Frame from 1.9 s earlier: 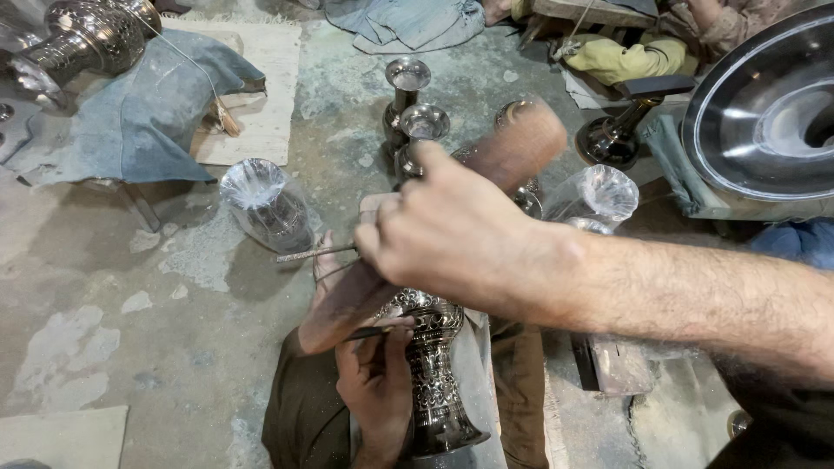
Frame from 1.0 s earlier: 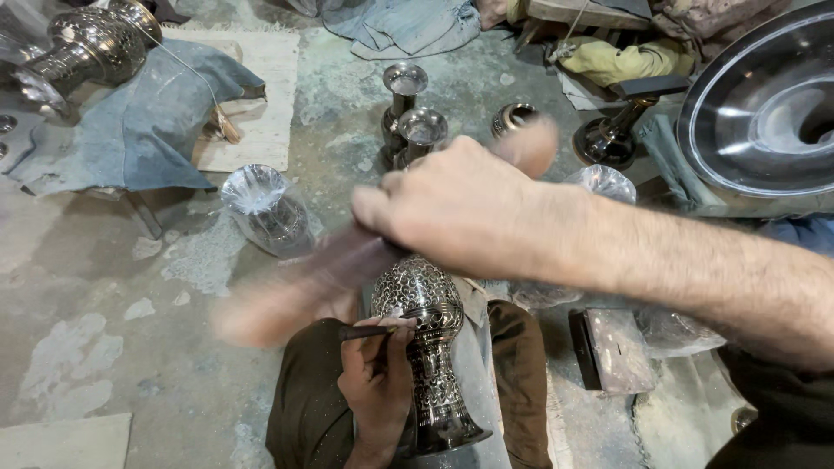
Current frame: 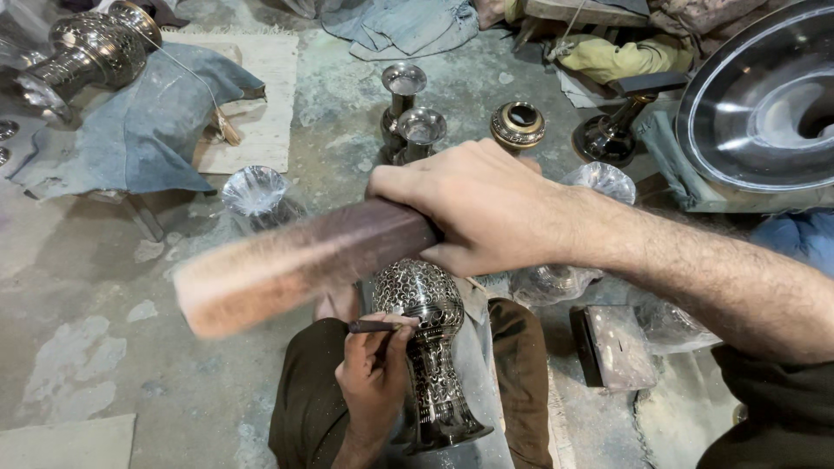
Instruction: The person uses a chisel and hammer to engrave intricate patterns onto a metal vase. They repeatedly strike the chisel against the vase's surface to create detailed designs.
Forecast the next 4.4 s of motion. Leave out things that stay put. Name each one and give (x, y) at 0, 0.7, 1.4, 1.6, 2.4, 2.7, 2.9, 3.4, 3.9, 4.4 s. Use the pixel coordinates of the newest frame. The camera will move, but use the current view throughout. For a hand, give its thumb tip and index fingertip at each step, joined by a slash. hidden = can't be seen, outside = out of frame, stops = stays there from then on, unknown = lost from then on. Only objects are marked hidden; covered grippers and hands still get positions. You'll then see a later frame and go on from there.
wooden mallet stick: (371, 237) (401, 243) (463, 234) (487, 228) (501, 213) (506, 236) (502, 192) (506, 250) (524, 266) (530, 254)
small metal chisel: (380, 326) (378, 325) (386, 324) (368, 331) (397, 309) (398, 309) (397, 306) (400, 313) (414, 304) (413, 301)
left hand: (404, 331)/(389, 317) (402, 332)/(387, 319) (399, 334)/(388, 314) (388, 326)/(383, 312) (406, 323)/(401, 305) (407, 323)/(404, 307) (405, 322)/(400, 306) (405, 328)/(406, 310) (414, 326)/(414, 302) (415, 326)/(418, 305)
right hand: (424, 236)/(403, 215) (431, 225)/(424, 222) (454, 253)/(447, 218) (479, 234)/(476, 207) (530, 252)/(508, 218) (528, 230)/(523, 220) (519, 248)/(503, 210) (522, 256)/(519, 228) (547, 280)/(532, 252) (551, 273)/(549, 242)

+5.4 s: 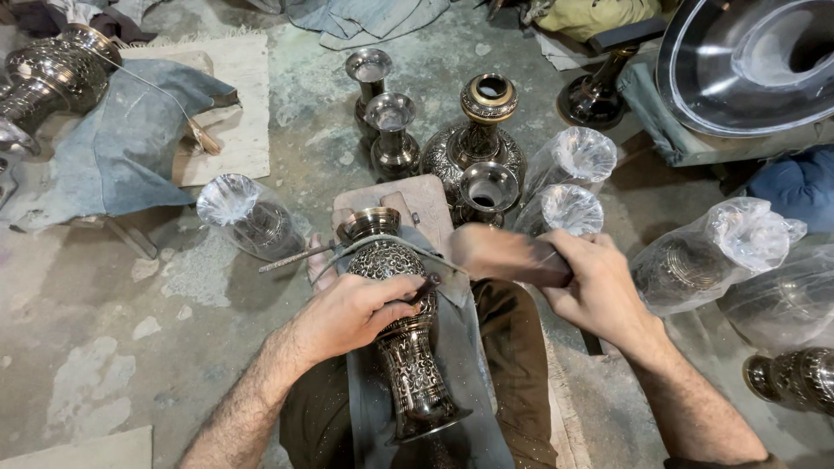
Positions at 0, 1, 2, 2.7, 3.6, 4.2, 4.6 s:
wooden mallet stick: (528, 258) (537, 265) (521, 259) (520, 269) (520, 275) (543, 271) (531, 276)
small metal chisel: (416, 290) (421, 288) (431, 288) (436, 287) stops
right hand: (543, 283)/(538, 249) (554, 287)/(544, 249) (513, 289)/(517, 260) (531, 290)/(524, 261) (540, 289)/(529, 264) (534, 282)/(536, 266) (527, 290)/(532, 263)

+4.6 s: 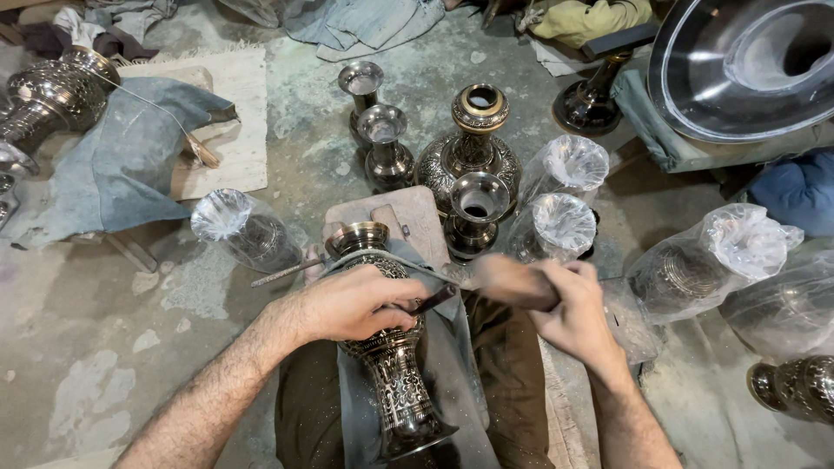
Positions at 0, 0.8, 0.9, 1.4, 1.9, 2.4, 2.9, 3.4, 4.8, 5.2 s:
wooden mallet stick: (528, 284) (549, 264) (522, 280) (512, 300) (505, 187) (499, 230) (497, 235) (501, 254) (523, 258) (541, 252)
small metal chisel: (434, 300) (436, 296) (434, 295) (411, 278) (400, 285) (405, 286) (409, 287) (416, 296) (431, 286) (434, 285)
left hand: (408, 327)/(423, 300) (412, 327)/(427, 298) (409, 325)/(426, 296) (408, 310)/(422, 283) (399, 313)/(393, 280) (403, 312)/(398, 278) (408, 314)/(406, 282) (404, 317)/(413, 286) (408, 315)/(426, 285) (413, 312)/(431, 282)
right hand: (524, 298)/(528, 271) (519, 287)/(534, 266) (527, 294)/(527, 268) (523, 314)/(508, 288) (482, 246)/(493, 228) (512, 238)/(487, 215) (515, 255)/(494, 223) (526, 273)/(512, 239) (503, 279)/(507, 254) (506, 276)/(514, 264)

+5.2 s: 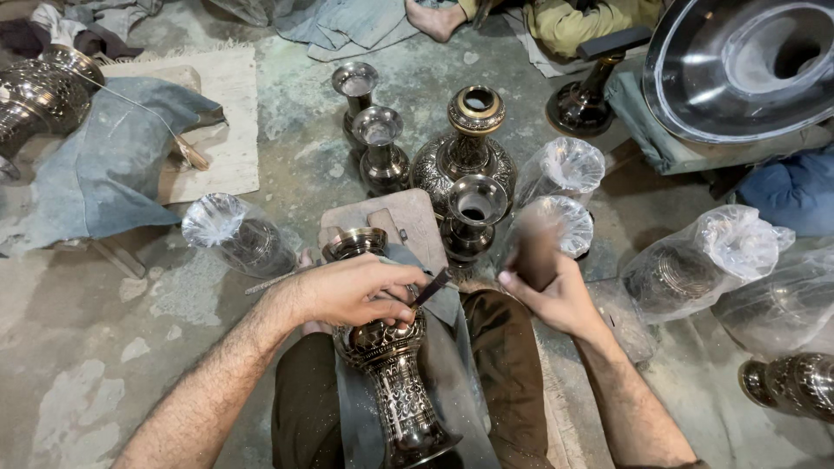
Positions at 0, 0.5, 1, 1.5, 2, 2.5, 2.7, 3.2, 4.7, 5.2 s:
wooden mallet stick: (537, 254) (509, 265) (478, 302) (493, 271) (462, 292) (471, 217) (474, 217) (503, 218) (471, 173) (497, 223)
small metal chisel: (431, 288) (433, 288) (433, 285) (434, 280) (393, 284) (393, 288) (395, 287) (397, 291) (392, 283) (397, 293)
left hand: (410, 316)/(428, 285) (408, 310)/(432, 288) (413, 310)/(434, 284) (415, 302)/(433, 278) (403, 304)/(391, 282) (399, 310)/(386, 286) (401, 309)/(389, 286) (403, 307)/(391, 284) (402, 308)/(390, 282) (403, 312)/(389, 290)
right hand: (502, 278)/(510, 266) (507, 291)/(510, 266) (500, 319)/(483, 282) (494, 300)/(503, 277) (486, 316)/(472, 284) (506, 237)/(472, 186) (507, 242)/(475, 189) (526, 235)/(481, 193) (484, 229)/(473, 166) (517, 236)/(479, 196)

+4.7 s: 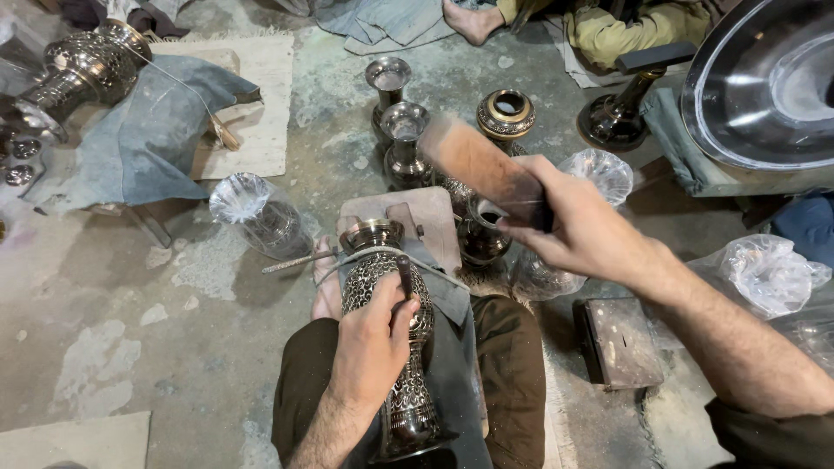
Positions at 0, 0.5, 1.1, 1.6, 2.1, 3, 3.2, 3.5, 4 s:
wooden mallet stick: (495, 176) (516, 229) (520, 231) (536, 218) (515, 230) (540, 204) (525, 230) (531, 211) (516, 249)
right hand: (502, 233)/(498, 169) (535, 244)/(501, 200) (539, 248)/(510, 204) (524, 255)/(519, 192) (521, 267)/(516, 205) (512, 254)/(524, 207) (534, 254)/(520, 216) (522, 255)/(523, 214) (535, 271)/(515, 227)

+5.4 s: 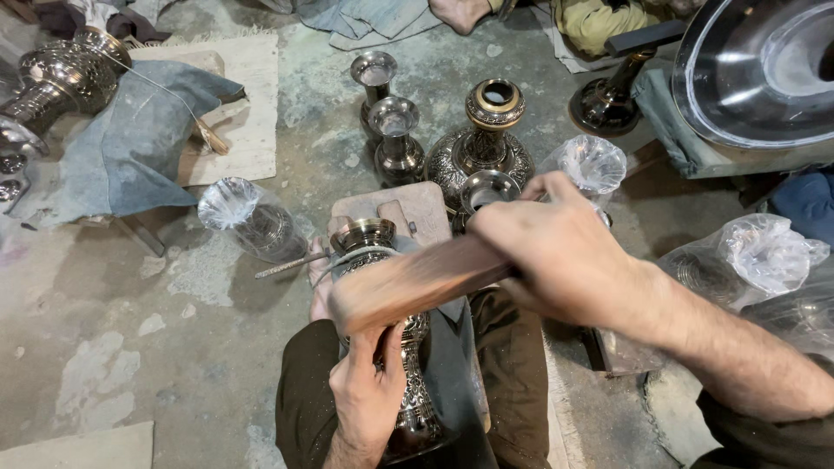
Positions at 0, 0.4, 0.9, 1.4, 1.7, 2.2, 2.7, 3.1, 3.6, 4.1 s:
wooden mallet stick: (463, 263) (458, 262) (485, 260) (479, 255) (468, 266) (498, 252) (494, 250) (474, 267) (492, 258) (491, 261)
right hand: (504, 274)/(486, 244) (489, 278)/(474, 245) (485, 247)/(486, 237) (495, 246)/(489, 235) (497, 275)/(481, 243) (500, 243)/(492, 230) (501, 254)/(492, 224) (506, 264)/(488, 232) (505, 244)/(492, 229) (506, 251)/(491, 236)

